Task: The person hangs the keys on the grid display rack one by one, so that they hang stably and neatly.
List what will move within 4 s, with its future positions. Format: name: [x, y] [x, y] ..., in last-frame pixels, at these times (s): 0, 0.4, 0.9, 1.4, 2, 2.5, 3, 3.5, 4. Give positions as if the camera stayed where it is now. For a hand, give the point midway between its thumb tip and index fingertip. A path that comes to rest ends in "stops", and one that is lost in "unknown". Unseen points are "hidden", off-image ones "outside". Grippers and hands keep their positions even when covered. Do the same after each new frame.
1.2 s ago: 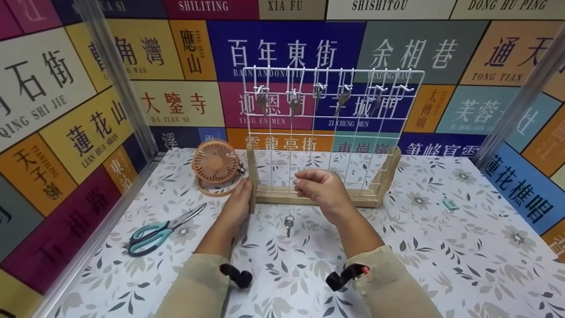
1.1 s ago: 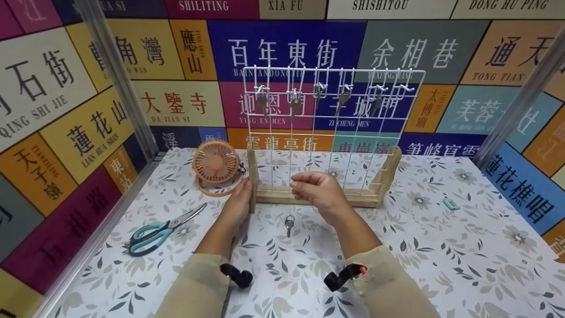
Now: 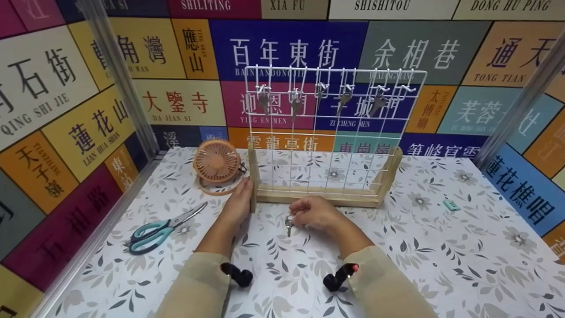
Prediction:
silver key on a ring: [289, 225] [289, 226] [288, 226] [292, 218] [296, 187] [342, 160] [406, 116] [410, 105] [402, 105]
right hand: [296, 211] [295, 215] [295, 216] [296, 207] [304, 178] [347, 151] [414, 104] [423, 89] [425, 97]

